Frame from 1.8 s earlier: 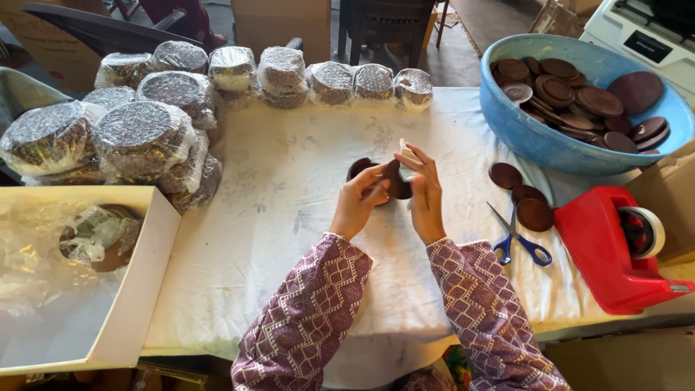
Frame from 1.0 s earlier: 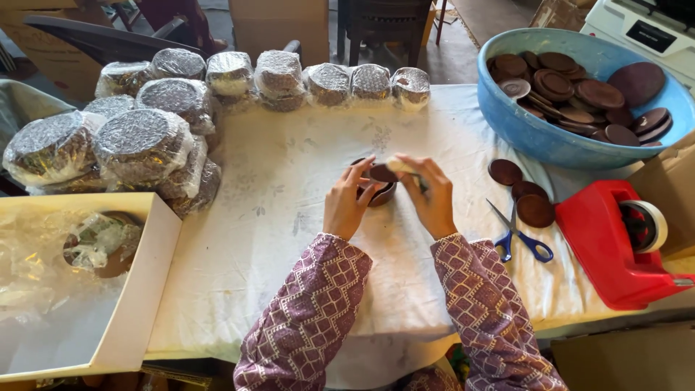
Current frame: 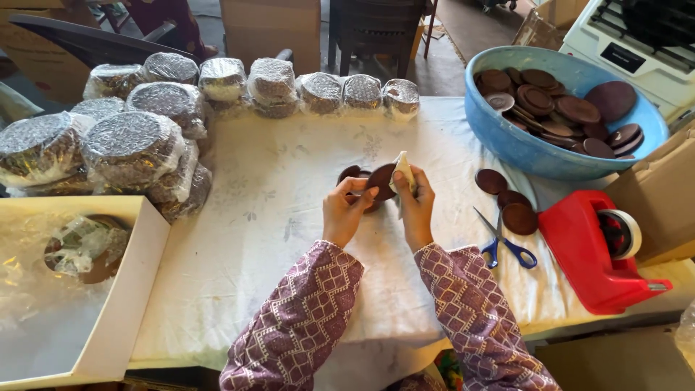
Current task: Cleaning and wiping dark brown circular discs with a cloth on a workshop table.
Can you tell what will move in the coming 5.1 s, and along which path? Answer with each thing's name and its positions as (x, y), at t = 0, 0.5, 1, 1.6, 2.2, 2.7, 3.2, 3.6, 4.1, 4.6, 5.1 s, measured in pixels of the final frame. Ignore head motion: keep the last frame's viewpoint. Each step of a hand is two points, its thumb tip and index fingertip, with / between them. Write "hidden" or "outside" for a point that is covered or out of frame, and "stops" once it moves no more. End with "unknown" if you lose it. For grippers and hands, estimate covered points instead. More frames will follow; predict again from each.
dark brown wooden disc: (382, 181) (364, 178) (371, 184) (372, 187) (376, 193) stops
dark brown wooden disc: (491, 181) (491, 181) (491, 181) (491, 181) (491, 181) (491, 181) (491, 181) (489, 186) (487, 192) (489, 190) (447, 184)
small cream wiping cloth: (403, 171) (406, 171) (424, 168) (399, 184) (411, 178) (408, 177) (409, 168) (467, 168) (492, 185) (501, 185) (399, 178)
round wooden coaster holder: (357, 187) (357, 187) (357, 187) (375, 197) (376, 201) (375, 199) (372, 208) stops
left hand: (375, 189)/(373, 183) (352, 179)/(346, 173) (347, 195)/(365, 183) (347, 184)/(344, 180) (365, 219)/(382, 163) (368, 219)/(378, 163) (359, 181)/(338, 156) (319, 169)/(317, 163) (320, 168)/(316, 162) (321, 169)/(319, 163) (336, 168)/(367, 170)
right hand: (399, 174)/(398, 166) (408, 170)/(409, 160) (430, 165)/(429, 158) (394, 188)/(399, 177) (407, 178)/(412, 172) (403, 178)/(407, 172) (405, 173)/(410, 160) (465, 171)/(465, 157) (476, 191)/(498, 189) (477, 190)/(509, 182) (395, 182)/(400, 167)

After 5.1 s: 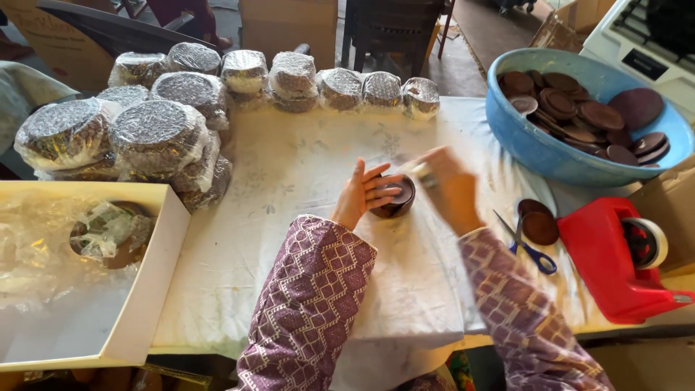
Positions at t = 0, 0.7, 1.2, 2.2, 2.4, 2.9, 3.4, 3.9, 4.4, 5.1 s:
dark brown wooden disc: (467, 182) (393, 166) (399, 168) (404, 174) (400, 171) (414, 185) (404, 168) (405, 167) (408, 175) (412, 187)
small cream wiping cloth: (421, 173) (388, 180) (392, 182) (402, 180) (412, 176) (423, 172) (404, 182) (397, 179) (408, 170) (428, 195)
left hand: (359, 160)/(388, 164) (368, 173)/(373, 164) (375, 174)/(379, 162) (381, 179)/(385, 168) (374, 173)/(378, 162) (394, 187)/(398, 173) (379, 175)/(383, 163) (378, 176)/(384, 165) (373, 171)/(385, 173) (390, 181)/(393, 181)
right hand: (416, 176)/(422, 162) (394, 192)/(393, 177) (402, 189)/(396, 177) (412, 192)/(401, 178) (416, 186)/(412, 177) (431, 179)/(428, 159) (413, 192)/(405, 180) (405, 194)/(398, 175) (383, 203)/(393, 165) (410, 183)/(418, 178)

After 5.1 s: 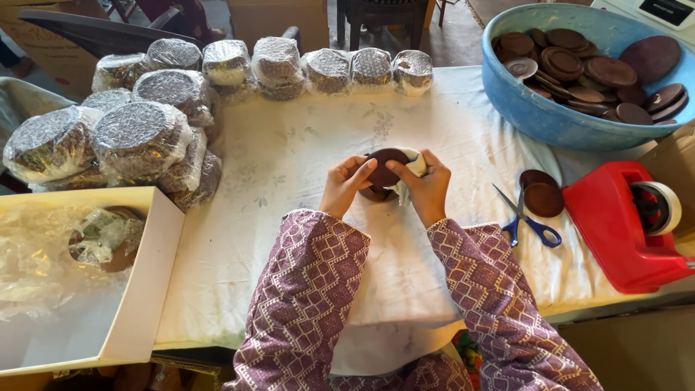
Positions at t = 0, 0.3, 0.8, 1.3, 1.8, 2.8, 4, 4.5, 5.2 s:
dark brown wooden disc: (387, 167) (376, 159) (402, 166) (390, 148) (396, 167) (398, 156) (375, 160) (368, 156) (392, 171)
small cream wiping cloth: (410, 174) (386, 158) (403, 142) (416, 150) (412, 163) (415, 145) (371, 163) (380, 173) (399, 170)
left hand: (371, 162)/(375, 162) (363, 159)/(369, 151) (406, 197)/(398, 155) (409, 196)/(397, 150) (376, 169)/(387, 159) (405, 191)/(401, 151) (353, 157)/(375, 149) (381, 170)/(363, 139) (392, 178)/(386, 150)
right hand: (390, 163)/(399, 157) (386, 169)/(381, 153) (413, 160)/(413, 122) (411, 150)/(398, 149) (406, 157)/(409, 141) (410, 147)/(412, 131) (370, 178)/(363, 152) (379, 172)/(378, 154) (405, 156)/(396, 156)

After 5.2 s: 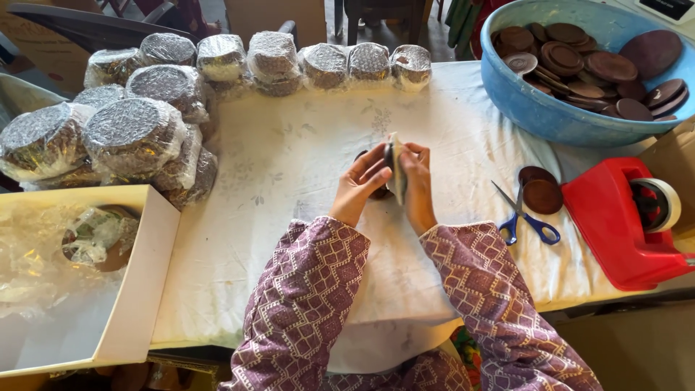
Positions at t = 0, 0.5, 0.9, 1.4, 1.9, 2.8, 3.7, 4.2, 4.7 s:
dark brown wooden disc: (390, 167) (371, 157) (370, 152) (375, 162) (383, 167) (387, 165) (377, 166) (381, 168) (383, 166)
small cream wiping cloth: (397, 166) (383, 156) (376, 158) (382, 158) (389, 164) (395, 166) (397, 171) (388, 153) (390, 153)
left hand: (390, 174)/(384, 145) (359, 154)/(368, 138) (366, 158)/(366, 139) (378, 167)/(371, 139) (384, 173)/(379, 144) (393, 178)/(384, 145) (396, 188)/(377, 142) (368, 167)/(375, 157) (368, 163)/(387, 155)
right hand: (403, 152)/(394, 152) (390, 163)/(382, 149) (380, 172)/(374, 157) (391, 164)/(385, 151) (395, 158)/(389, 146) (397, 156)/(394, 145) (391, 157)/(388, 144) (386, 165)/(385, 152) (389, 160)/(396, 124)

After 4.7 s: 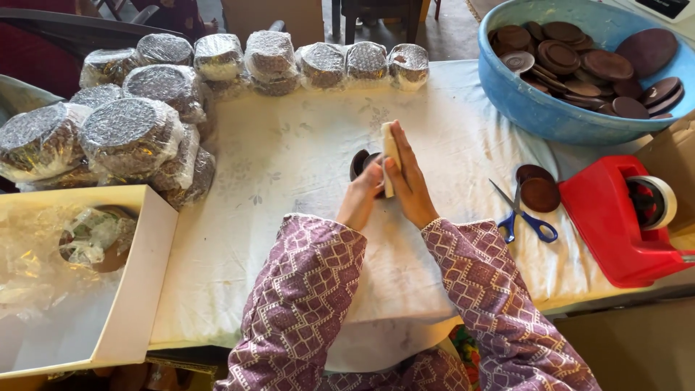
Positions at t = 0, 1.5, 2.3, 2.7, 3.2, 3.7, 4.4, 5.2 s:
small cream wiping cloth: (389, 153) (410, 150) (411, 147) (423, 144) (449, 142) (459, 150) stops
round wooden coaster holder: (369, 174) (369, 174) (369, 174) (382, 173) (377, 172) (389, 173) stops
left hand: (367, 163)/(385, 155) (396, 188)/(377, 143) (380, 184)/(365, 145) (380, 180)/(358, 141) (354, 164)/(349, 154) (360, 163)/(354, 162) (380, 184)/(368, 155) (380, 180)/(372, 160)
right hand: (388, 160)/(394, 124) (407, 144)/(401, 147) (403, 153)/(409, 147) (414, 145)/(419, 133) (412, 152)/(424, 147) (407, 153)/(405, 146) (411, 154)/(412, 158) (410, 153)/(409, 163)

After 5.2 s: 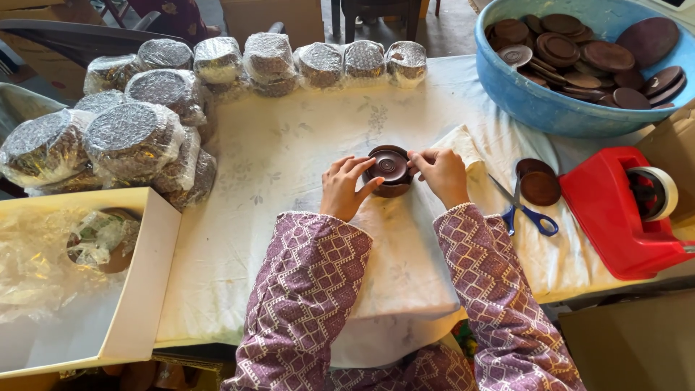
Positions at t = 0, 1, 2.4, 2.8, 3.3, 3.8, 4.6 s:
small cream wiping cloth: (460, 148) (460, 148) (460, 148) (464, 143) (495, 149) stops
left hand: (381, 180)/(372, 160) (384, 178)/(362, 146) (371, 171)/(368, 161) (361, 164)/(362, 161) (372, 175)/(365, 168) (367, 168)/(361, 170) (372, 172)/(365, 177)
right hand: (410, 152)/(410, 163) (405, 155)/(414, 167) (407, 161)/(412, 163) (439, 152)/(449, 142) (417, 163)/(418, 153) (416, 157)/(416, 155) (412, 156)/(413, 156)

